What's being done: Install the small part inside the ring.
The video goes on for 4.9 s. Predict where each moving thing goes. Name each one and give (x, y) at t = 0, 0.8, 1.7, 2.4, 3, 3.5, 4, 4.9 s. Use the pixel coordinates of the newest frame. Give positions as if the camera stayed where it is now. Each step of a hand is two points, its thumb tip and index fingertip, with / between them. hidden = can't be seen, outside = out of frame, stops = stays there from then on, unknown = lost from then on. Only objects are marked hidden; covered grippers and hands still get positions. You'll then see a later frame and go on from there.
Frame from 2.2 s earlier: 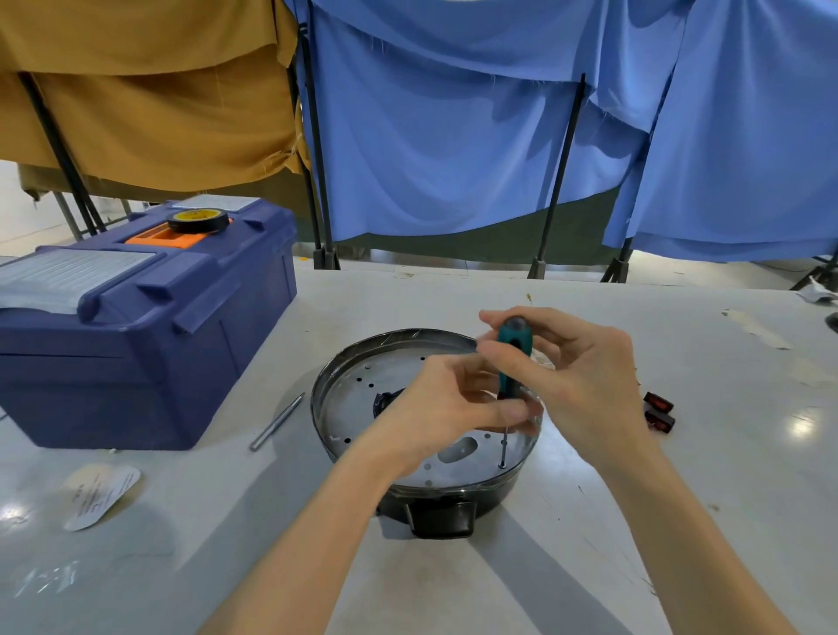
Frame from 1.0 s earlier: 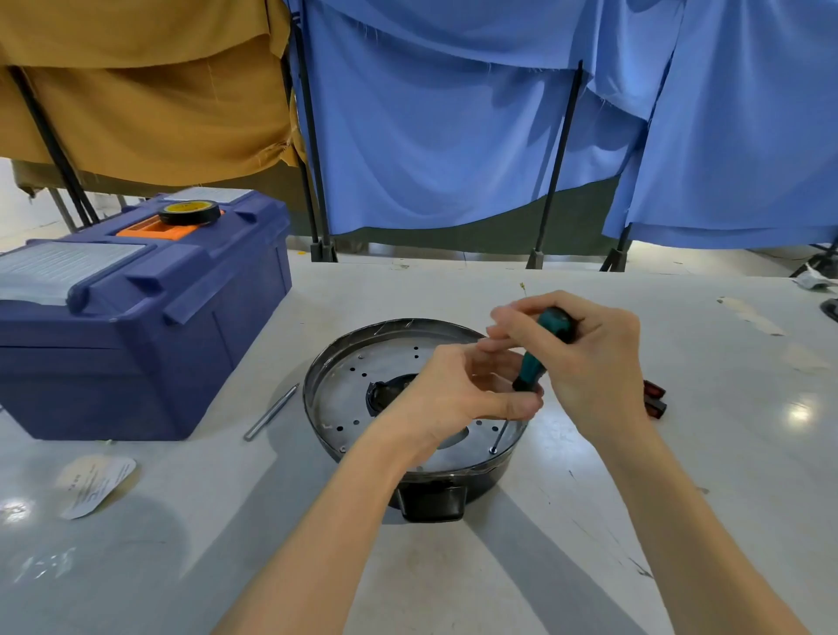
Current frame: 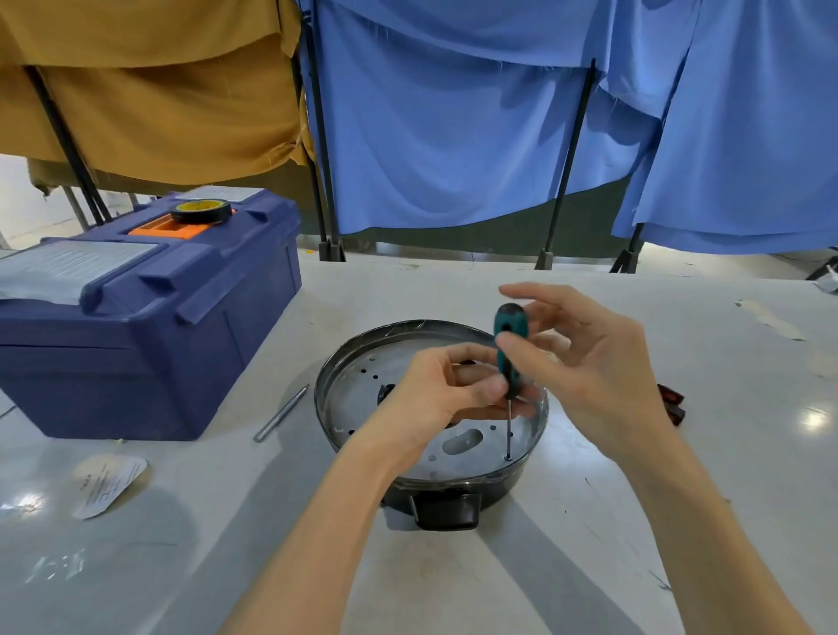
teal-handled screwdriver: (511, 376) (515, 377) (518, 379) (552, 385) (512, 378) (527, 380) stops
left hand: (505, 383)/(516, 366) (510, 387)/(536, 384) (528, 389)/(538, 379) (542, 394)/(565, 395) (512, 388)/(533, 381) (527, 394)/(544, 384) (528, 395)/(537, 385) (528, 397)/(533, 389)
right hand: (498, 341)/(500, 295) (510, 320)/(499, 297) (507, 325)/(502, 312) (524, 312)/(531, 329) (513, 334)/(502, 304) (508, 312)/(505, 313) (507, 331)/(524, 313) (494, 317)/(519, 325)

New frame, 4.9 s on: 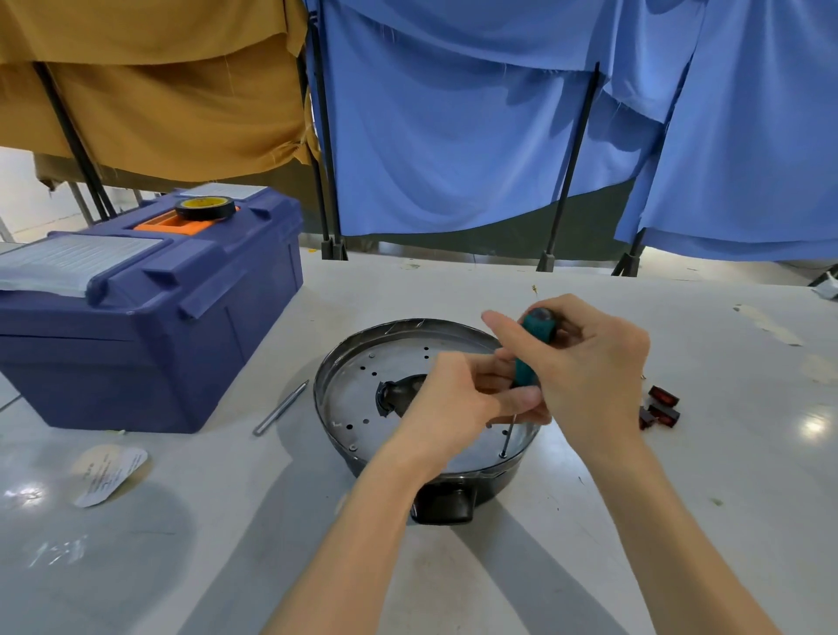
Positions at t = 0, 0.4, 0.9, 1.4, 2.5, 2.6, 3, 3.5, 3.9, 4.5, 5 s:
teal-handled screwdriver: (522, 377) (533, 377) (528, 377) (523, 382) (513, 373) (504, 372) (511, 374) (528, 375) (515, 377) (530, 377) (530, 375)
left hand: (522, 394)/(528, 387) (527, 402)/(534, 388) (529, 394)/(532, 379) (516, 392)/(531, 385) (515, 385)/(532, 385) (506, 383)/(525, 384) (513, 384)/(535, 385) (518, 383)/(540, 388) (506, 384)/(528, 389) (527, 389)/(534, 378) (521, 393)/(539, 390)
right hand: (490, 315)/(515, 323) (507, 307)/(521, 320) (498, 322)/(523, 335) (514, 318)/(488, 299) (499, 315)/(509, 297) (515, 321)/(498, 294) (504, 321)/(491, 300) (518, 325)/(508, 298) (505, 337)/(497, 305) (500, 305)/(524, 328) (505, 315)/(515, 312)

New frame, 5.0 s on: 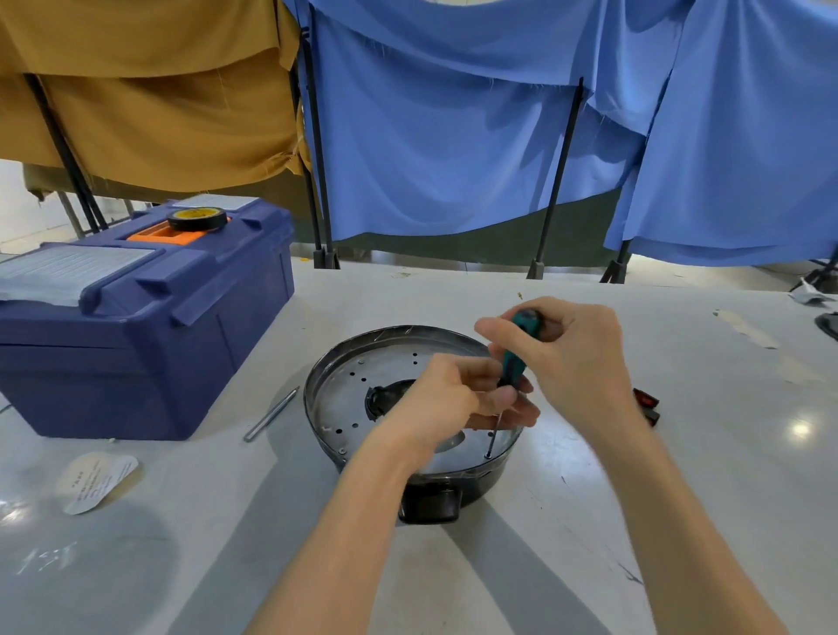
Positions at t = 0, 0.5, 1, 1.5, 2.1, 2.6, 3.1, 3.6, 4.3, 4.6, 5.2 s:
teal-handled screwdriver: (511, 377) (489, 375) (514, 382) (505, 376) (570, 357) (518, 433) (502, 467) (482, 464) (486, 453) (596, 429) (579, 418)
round black cooker base with perforated metal plate: (415, 415) (415, 415) (415, 415) (415, 415) (414, 413) (408, 418) (415, 417) (424, 417) (423, 415) (432, 410) (437, 404)
left hand: (503, 395)/(521, 392) (495, 381)/(511, 383) (504, 402)/(527, 401) (495, 398)/(513, 405) (469, 514)/(460, 464) (336, 500)/(317, 412) (381, 510)/(357, 503) (360, 466)/(340, 456) (385, 473)/(383, 451) (383, 473)/(380, 460) (445, 428)/(446, 444)
right hand: (483, 319)/(495, 317) (461, 324)/(471, 300) (474, 333)/(462, 307) (483, 339)/(494, 317) (569, 285)/(584, 315) (450, 438)/(478, 427) (456, 477)/(490, 474) (397, 492)/(416, 436) (410, 449)/(443, 447) (532, 396)/(563, 426) (524, 404)/(550, 417)

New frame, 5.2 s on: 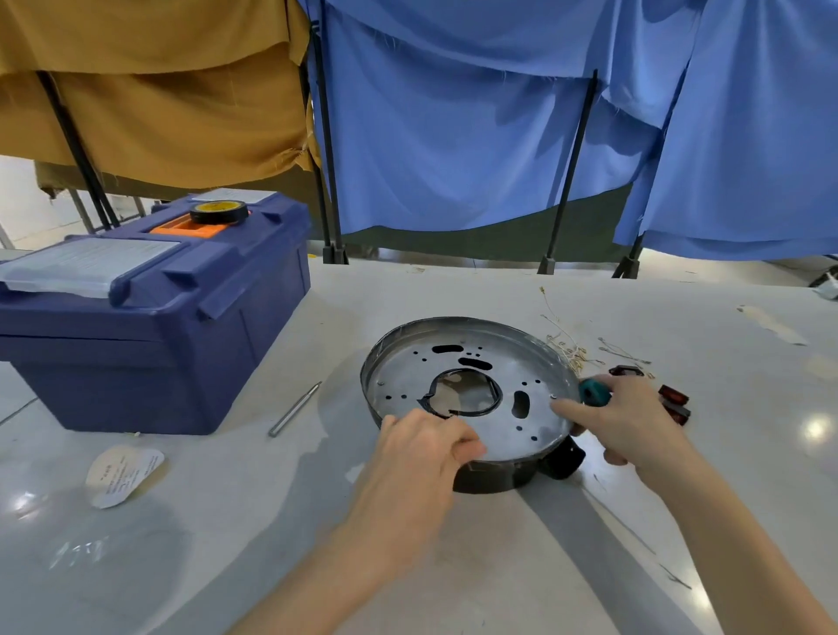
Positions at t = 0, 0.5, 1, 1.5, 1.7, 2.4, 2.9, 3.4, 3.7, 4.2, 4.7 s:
teal-handled screwdriver: (613, 416) (619, 433) (628, 441) (596, 437) (600, 438) (605, 431) (624, 454) (615, 468) (610, 460) (648, 411) (600, 448)
round black cooker base with perforated metal plate: (471, 401) (474, 397) (476, 398) (476, 398) (476, 398) (452, 421) (444, 423) (444, 424) (442, 417) (463, 387) (439, 336)
small silver fastener: hidden (388, 495) (393, 496) (541, 361) (553, 360) hidden hidden hidden hidden hidden (536, 358)
left hand: (480, 426)/(480, 442) (356, 397)/(352, 406) (407, 503)/(397, 499) (536, 356)/(540, 358) (548, 348)/(562, 354) (497, 458)/(469, 475) (471, 463)/(501, 439) (541, 496)/(512, 489) (499, 525)/(489, 507) (501, 418)/(498, 407) (422, 319)/(419, 303)
right hand: (555, 402)/(581, 414) (567, 381)/(590, 400) (570, 370)/(591, 411) (544, 367)/(528, 387) (548, 375)/(545, 394) (545, 386)/(547, 391) (565, 405)/(566, 412) (552, 426)/(553, 428) (557, 403)/(555, 406) (614, 333)/(601, 333) (533, 363)/(524, 374)

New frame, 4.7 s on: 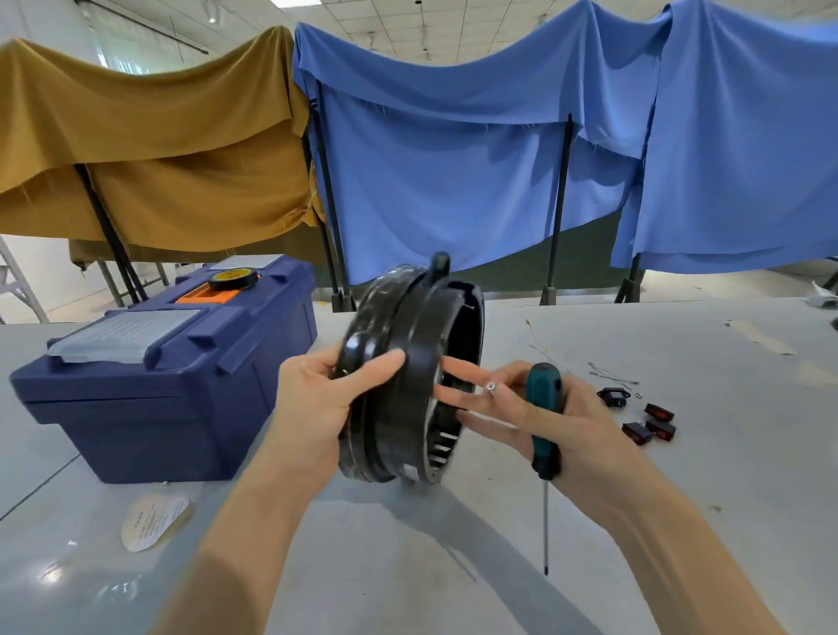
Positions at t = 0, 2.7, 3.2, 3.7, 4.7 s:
teal-handled screwdriver: (546, 458) (357, 518) (417, 513) (477, 469) (562, 489)
round black cooker base with perforated metal plate: (411, 374) hidden (466, 446) (447, 389) (455, 407)
small silver fastener: (490, 386) hidden (345, 477) (422, 393) (551, 410)
right hand: (488, 391)/(481, 400) (304, 512)/(325, 513) (344, 479)/(355, 485) (418, 399)/(423, 411) (541, 419)/(532, 415)

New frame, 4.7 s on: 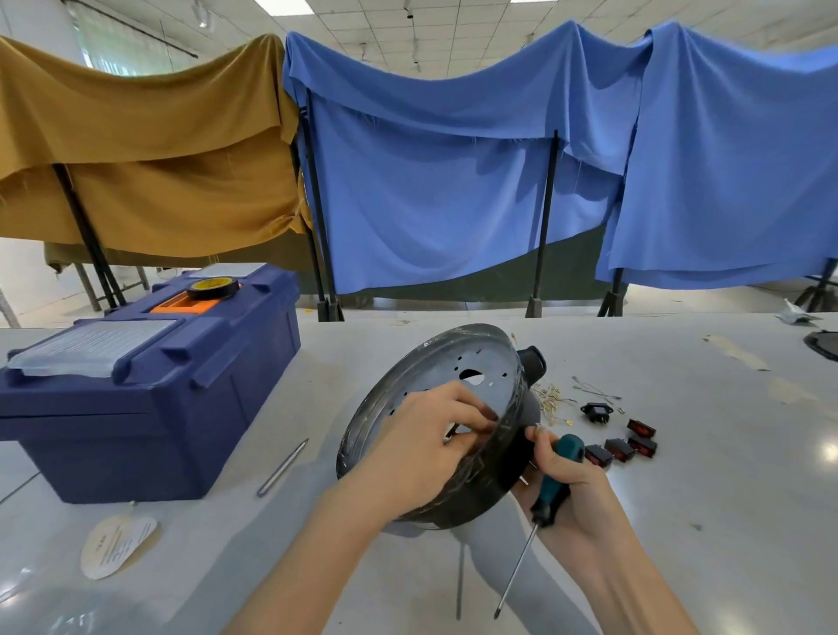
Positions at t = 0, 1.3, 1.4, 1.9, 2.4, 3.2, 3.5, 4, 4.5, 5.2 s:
teal-handled screwdriver: (545, 511) (547, 517) (546, 517) (544, 521) (545, 523) (544, 525) (543, 525) (542, 529) (542, 529) (589, 516)
round black cooker base with perforated metal plate: (437, 427) (441, 434) (439, 434) (437, 440) (436, 440) (429, 445) (425, 446) (425, 449) (423, 452) (428, 469)
left hand: (477, 425)/(497, 427) (490, 421)/(488, 418) (495, 424)/(492, 422) (499, 429)/(498, 433) (513, 434)/(502, 433) (504, 443)/(508, 434) (502, 438)/(508, 433) (502, 442)/(485, 433) (511, 450)/(486, 443) (503, 488)/(491, 486)
right hand: (524, 438)/(515, 434) (527, 448)/(516, 439) (525, 447)/(513, 437) (522, 452)/(510, 437) (520, 456)/(512, 443) (522, 460)/(515, 449) (519, 459)/(513, 451) (517, 467)/(507, 454) (513, 470)/(498, 456) (555, 471)/(549, 470)

